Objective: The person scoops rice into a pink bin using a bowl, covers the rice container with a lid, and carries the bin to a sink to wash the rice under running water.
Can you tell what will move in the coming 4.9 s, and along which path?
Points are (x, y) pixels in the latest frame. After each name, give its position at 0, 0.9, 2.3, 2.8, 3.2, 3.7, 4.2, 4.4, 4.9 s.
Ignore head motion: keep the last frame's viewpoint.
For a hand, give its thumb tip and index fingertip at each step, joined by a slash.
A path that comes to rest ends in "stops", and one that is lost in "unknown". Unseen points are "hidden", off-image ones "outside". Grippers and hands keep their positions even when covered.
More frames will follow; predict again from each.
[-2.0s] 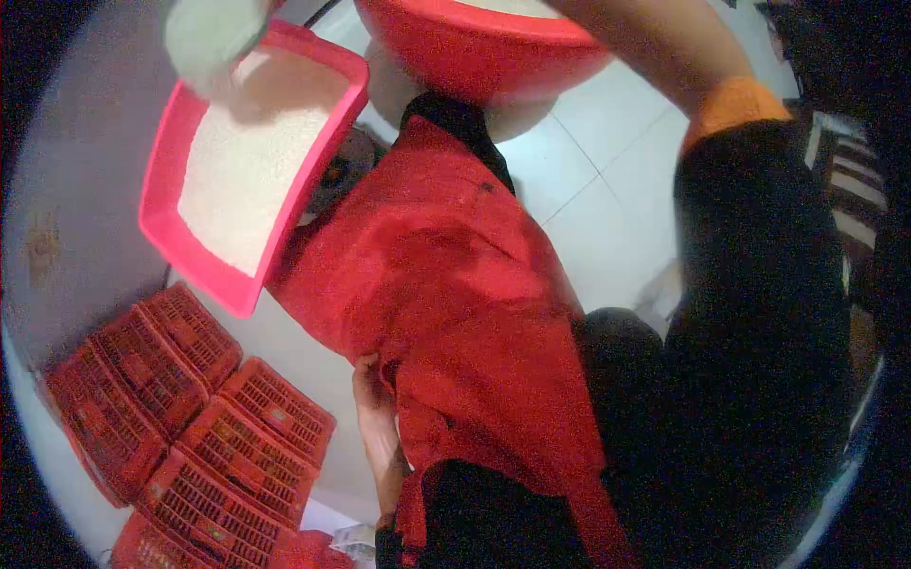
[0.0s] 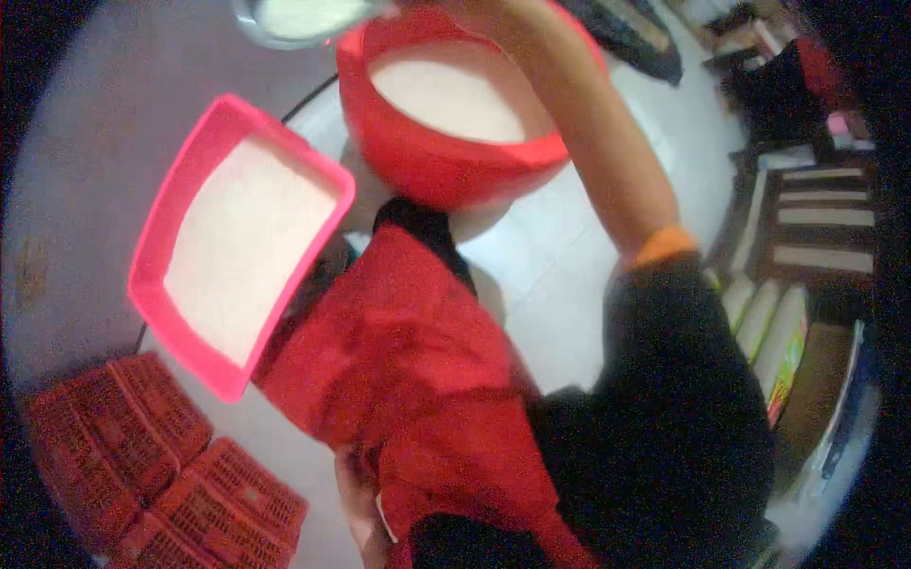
pink rectangular bin of rice: (242, 245) (242, 245) (242, 245) (242, 245) (242, 245) (226, 241) outside hidden hidden
black plastic-wrapped lid: (629, 34) outside (422, 60) (442, 49) (451, 53) (451, 53) (451, 53) (451, 53) hidden

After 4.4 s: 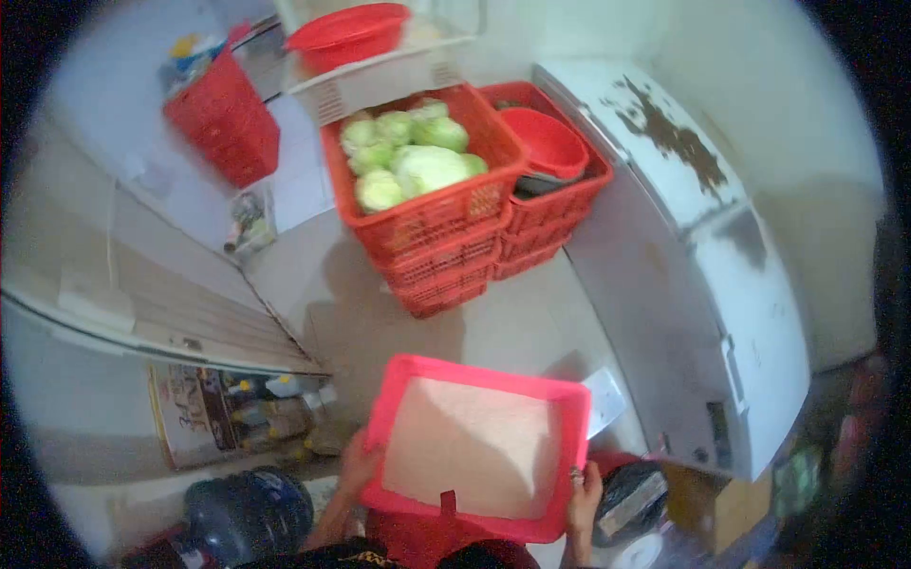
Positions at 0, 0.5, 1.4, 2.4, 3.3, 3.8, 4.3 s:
pink rectangular bin of rice: (475, 447) (288, 326) (233, 168) (293, 50) outside outside outside
left hand: (383, 440)/(379, 428) (226, 375)/(223, 363) (188, 198)/(189, 202) (259, 55)/(261, 55) outside outside outside
right hand: (575, 464)/(573, 462) (305, 261)/(316, 246) (248, 112)/(253, 112) (312, 22)/(316, 22) outside outside outside

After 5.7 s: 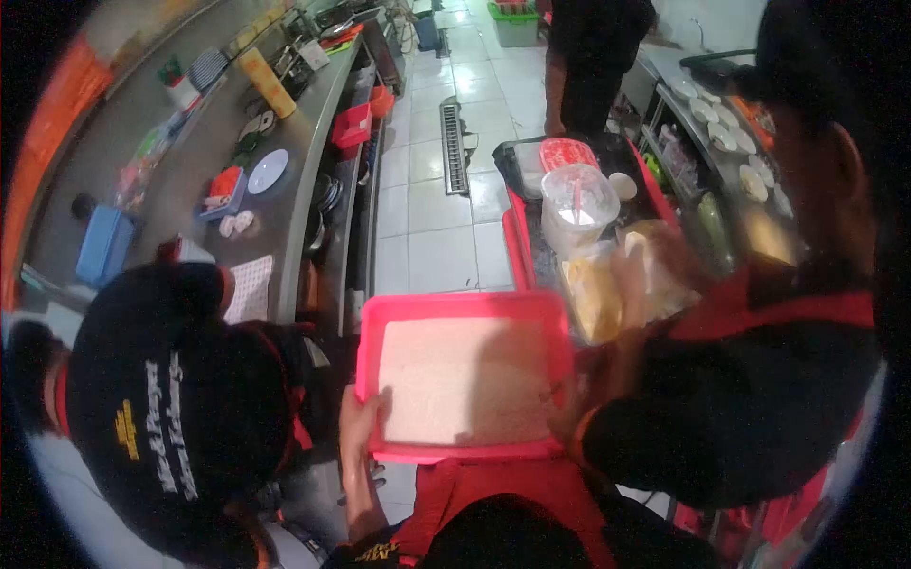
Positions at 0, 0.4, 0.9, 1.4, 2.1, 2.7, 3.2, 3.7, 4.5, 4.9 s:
pink rectangular bin of rice: (464, 377) (457, 259) (409, 144) (408, 75) (434, 23) (445, 3) outside outside outside outside
left hand: (380, 387)/(374, 386) (383, 256)/(385, 253) (353, 161)/(353, 160) (364, 98)/(362, 100) (403, 27)/(401, 29) (417, 15)/(417, 16) outside outside outside outside
right hand: (534, 389)/(549, 383) (525, 297)/(534, 298) (455, 145)/(465, 143) (452, 62)/(450, 61) (461, 23)/(465, 23) outside outside outside outside outside

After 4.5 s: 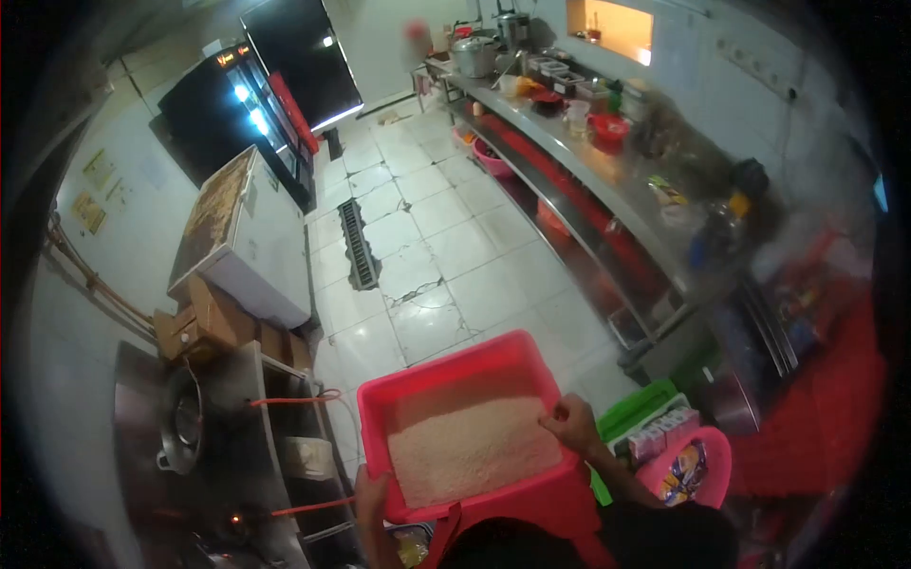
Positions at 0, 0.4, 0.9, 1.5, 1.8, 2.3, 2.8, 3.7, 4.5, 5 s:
pink rectangular bin of rice: (470, 431) (407, 287) (390, 171) (373, 121) (365, 96) (361, 83) (355, 73) (376, 51) (408, 34) (428, 27)
left hand: (389, 465)/(382, 461) (354, 340)/(351, 339) (344, 189)/(340, 193) (342, 146)/(340, 148) (336, 110)/(336, 113) (336, 95)/(336, 96) (334, 86)/(334, 87) (358, 61)/(359, 62) (395, 37)/(395, 37) (416, 29)/(417, 30)
right hand: (538, 417)/(558, 416) (457, 253)/(463, 252) (438, 164)/(438, 163) (396, 105)/(400, 103) (387, 88)/(391, 86) (378, 75)/(381, 74) (368, 64)/(372, 64) (385, 43)/(388, 43) (414, 32)/(415, 32) (434, 25)/(435, 26)

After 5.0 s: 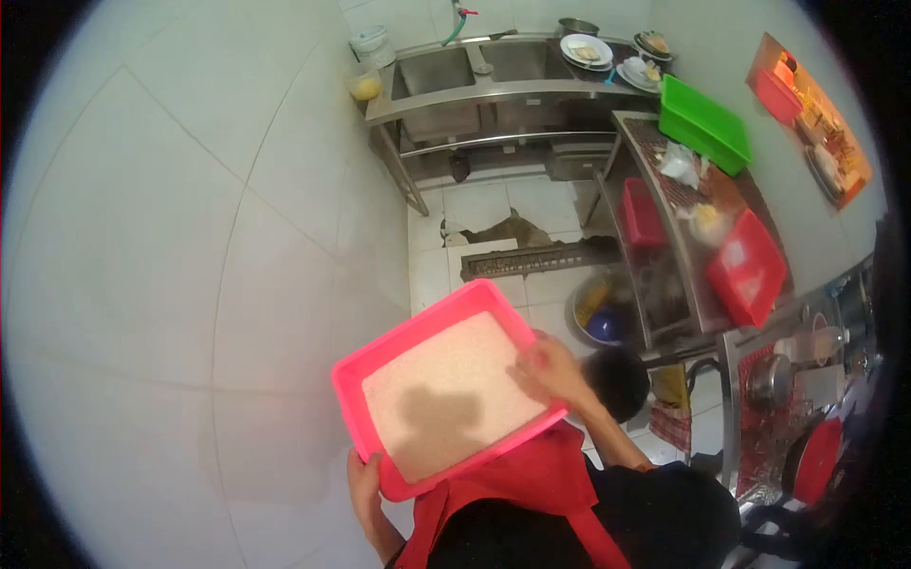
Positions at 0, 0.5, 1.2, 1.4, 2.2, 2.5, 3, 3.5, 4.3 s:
pink rectangular bin of rice: (447, 390) (425, 239) (445, 106) (441, 89) (475, 110) (476, 107) (471, 98) (468, 88) (482, 75)
dirty white bowl: hidden hidden (430, 107) (430, 107) (430, 107) (434, 135) (435, 101) (408, 42) (532, 86)
left hand: (377, 449)/(371, 440) (353, 258)/(352, 255) (385, 113)/(384, 117) (387, 92)/(386, 95) (417, 105)/(417, 111) (423, 135)/(420, 141) (421, 104)/(423, 109) (391, 41)/(391, 45) (523, 86)/(523, 90)
right hand: (522, 361)/(537, 359) (505, 243)/(515, 247) (499, 113)/(510, 113) (484, 99)/(493, 99) (514, 88)/(521, 92) (513, 84)/(520, 89) (513, 79)/(520, 85) (518, 83)/(523, 86) (520, 88)/(526, 88)

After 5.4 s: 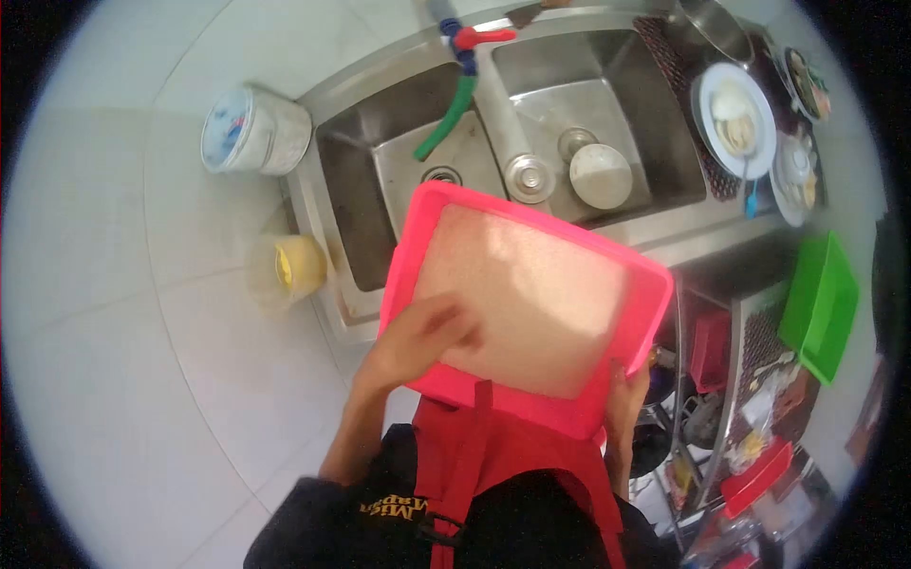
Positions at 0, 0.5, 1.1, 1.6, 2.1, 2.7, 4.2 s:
pink rectangular bin of rice: (521, 307) (465, 294) (392, 283) (400, 254) (396, 188) (406, 180) (193, 232)
left hand: (473, 319)/(479, 325) (412, 352)/(397, 338) (343, 280)/(330, 244) (342, 259)/(346, 256) (349, 204)/(340, 211) (387, 220)/(376, 219) (221, 455)/(245, 464)
right hand: (617, 357)/(628, 336) (575, 351)/(587, 328) (531, 243)/(564, 229) (499, 224)/(515, 218) (470, 177)/(488, 173) (452, 163)/(465, 167) (439, 38)/(432, 2)

